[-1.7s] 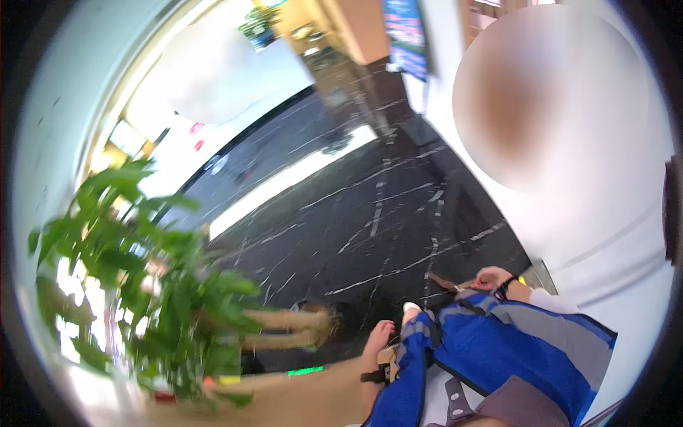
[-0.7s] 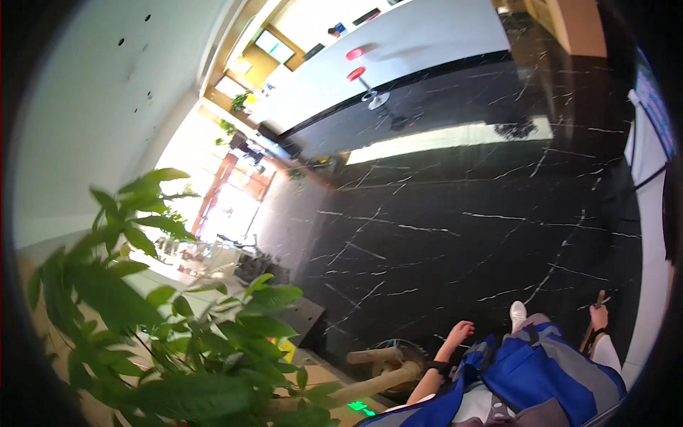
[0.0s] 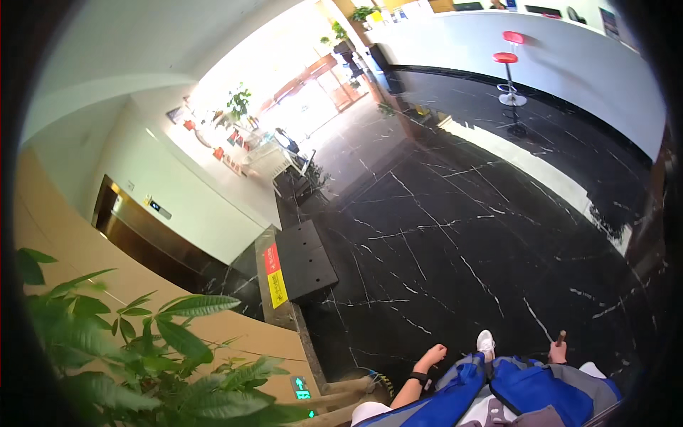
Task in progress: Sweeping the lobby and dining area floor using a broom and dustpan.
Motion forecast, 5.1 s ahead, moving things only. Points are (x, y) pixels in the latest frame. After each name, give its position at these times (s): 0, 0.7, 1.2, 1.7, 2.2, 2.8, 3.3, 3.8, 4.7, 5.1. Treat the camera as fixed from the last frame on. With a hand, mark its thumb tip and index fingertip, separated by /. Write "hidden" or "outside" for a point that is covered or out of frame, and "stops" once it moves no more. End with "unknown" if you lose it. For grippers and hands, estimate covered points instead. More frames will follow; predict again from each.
brown broom with wooden handle: (559, 342) (510, 213) (465, 168) (460, 144) (426, 129) (381, 99) (377, 98) (365, 94) (344, 86) (323, 79)
left hand: (446, 348)/(447, 348) (414, 254)/(416, 257) (390, 276)/(393, 278) (371, 182)/(374, 184) (367, 175)/(369, 178) (355, 144)/(357, 147) (351, 130)/(352, 130) (340, 113)/(341, 113) (334, 92)/(336, 94) (323, 77)/(322, 76)
right hand: (552, 340)/(551, 346) (496, 194)/(499, 197) (452, 153)/(455, 155) (455, 145)/(458, 148) (420, 121)/(422, 123) (375, 98)/(378, 98) (373, 97)/(374, 97) (360, 94)/(362, 94) (341, 86)/(343, 87) (323, 81)/(323, 81)

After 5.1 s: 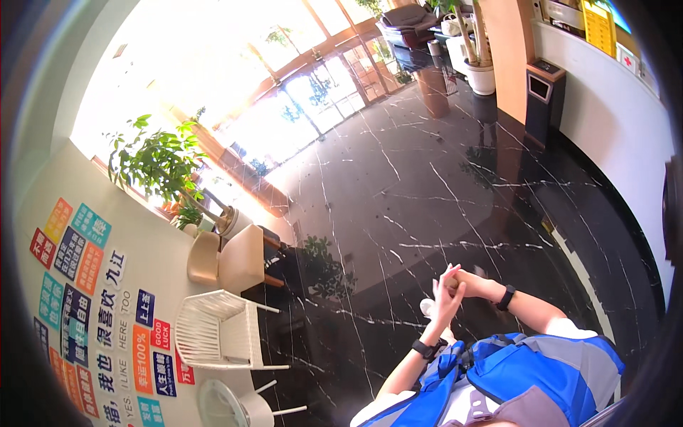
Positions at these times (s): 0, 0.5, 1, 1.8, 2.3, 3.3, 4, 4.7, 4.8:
brown broom with wooden handle: (454, 286) (354, 183) (354, 155) (384, 132) (364, 124) (302, 114) (281, 114) (271, 114) (271, 114)
left hand: (464, 285)/(455, 271) (391, 188)/(387, 189) (385, 142)/(381, 142) (338, 127)/(340, 128) (313, 132)/(316, 132) (270, 131)/(271, 130) (260, 121)/(261, 120) (252, 121)/(253, 120) (252, 121)/(253, 120)
right hand: (448, 292)/(447, 289) (384, 201)/(380, 201) (364, 169)/(364, 169) (392, 149)/(392, 148) (368, 145)/(368, 144) (304, 131)/(306, 132) (285, 127)/(285, 127) (275, 125)/(276, 125) (274, 125)/(275, 125)

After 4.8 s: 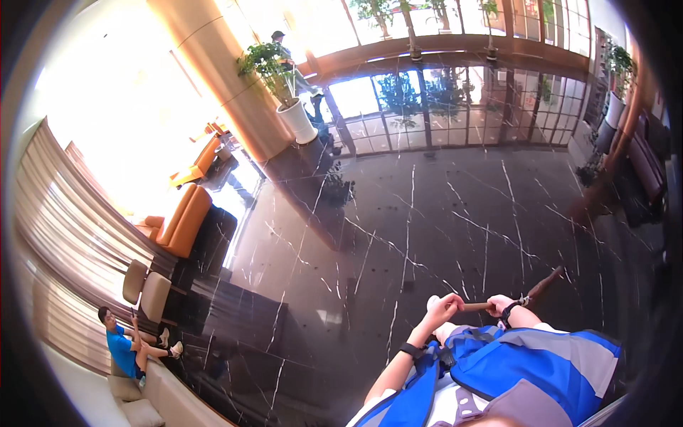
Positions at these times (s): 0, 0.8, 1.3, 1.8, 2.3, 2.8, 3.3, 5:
brown broom with wooden handle: (519, 303) (479, 211) (453, 158) (436, 133) (436, 114) (436, 113) (427, 102) (393, 185)
blue long-handled dustpan: hidden hidden hidden (374, 41) (374, 41) (374, 41) (389, 50) (486, 126)
left hand: (456, 302)/(461, 301) (443, 193)/(446, 196) (425, 146)/(427, 147) (398, 110)/(400, 108) (385, 90)/(387, 89) (388, 78)/(385, 77) (387, 79)/(386, 82) (516, 142)/(515, 146)
right hand: (488, 303)/(488, 303) (461, 232)/(461, 231) (449, 179)/(450, 179) (445, 130)/(448, 131) (441, 113)/(442, 114) (442, 113)/(443, 114) (424, 104)/(424, 104) (387, 189)/(387, 190)

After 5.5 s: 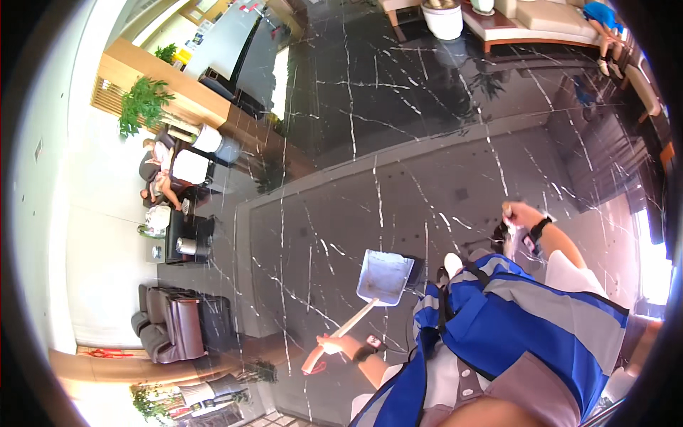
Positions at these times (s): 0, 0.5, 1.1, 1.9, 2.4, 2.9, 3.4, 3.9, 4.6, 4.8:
brown broom with wooden handle: (509, 237) (401, 109) (371, 104) (360, 62) (344, 30) (331, 12) (334, 7) outside outside outside
blue long-handled dustpan: (376, 296) (301, 219) (269, 128) (259, 74) (271, 41) (276, 22) (283, 10) outside outside outside
left hand: (316, 338)/(319, 337) (279, 269)/(285, 275) (252, 190)/(257, 195) (243, 111)/(246, 117) (255, 70)/(255, 75) (259, 47)/(259, 52) (270, 28)/(271, 31) (271, 14)/(272, 17) outside/(278, 0) outside
right hand: (505, 212)/(506, 212) (427, 119)/(427, 123) (378, 105)/(379, 105) (361, 56)/(359, 58) (346, 27)/(345, 29) (334, 10)/(334, 11) (336, 7)/(336, 7) outside outside outside

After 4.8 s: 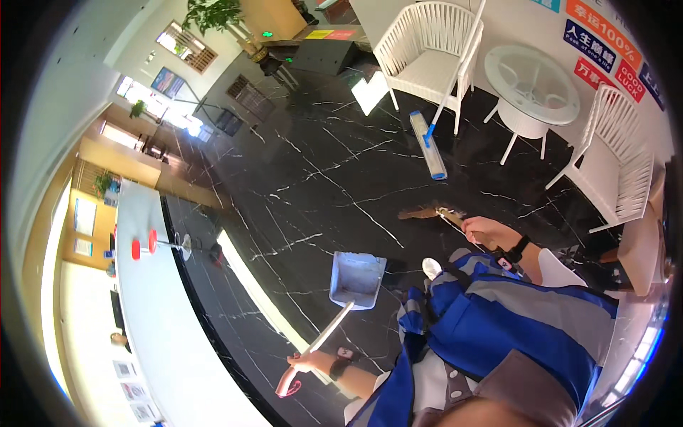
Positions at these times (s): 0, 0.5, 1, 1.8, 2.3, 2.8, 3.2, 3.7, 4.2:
brown broom with wooden handle: (449, 216) (377, 146) (323, 97) (308, 52) (304, 13) outside outside outside outside
blue long-handled dustpan: (352, 298) (306, 234) (278, 176) (266, 118) (273, 62) (286, 34) (291, 19) (295, 9) (311, 4)
left hand: (287, 356)/(293, 352) (254, 269)/(257, 273) (234, 189)/(237, 194) (237, 117)/(238, 122) (253, 62)/(255, 65) (258, 37)/(255, 38) (266, 20)/(266, 24) (276, 9)/(276, 12) (297, 4)/(297, 6)
right hand: (468, 232)/(466, 230) (386, 155)/(386, 156) (337, 100)/(337, 100) (316, 47)/(316, 48) (313, 6)/(312, 9) outside outside outside outside

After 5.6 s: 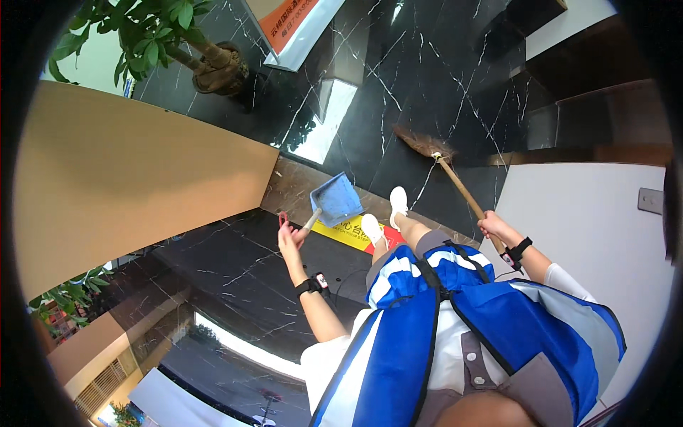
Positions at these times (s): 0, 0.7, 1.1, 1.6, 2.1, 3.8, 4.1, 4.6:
brown broom with wooden handle: (454, 178) (419, 216) (411, 219) (430, 181) (398, 216) (416, 221) (427, 192) (450, 176)
blue long-handled dustpan: (326, 207) (326, 208) (320, 209) (317, 222) (314, 225) (318, 240) (318, 240) (347, 207)
left hand: (286, 227)/(288, 222) (320, 227)/(313, 224) (308, 242)/(301, 234) (305, 252)/(298, 249) (308, 254)/(301, 255) (317, 266)/(310, 269) (317, 272)/(310, 272) (327, 241)/(318, 243)
right hand: (478, 224)/(481, 222) (469, 255)/(471, 248) (486, 265)/(479, 254) (495, 241)/(491, 226) (470, 264)/(469, 251) (481, 265)/(477, 254) (485, 249)/(482, 233) (474, 228)/(475, 216)

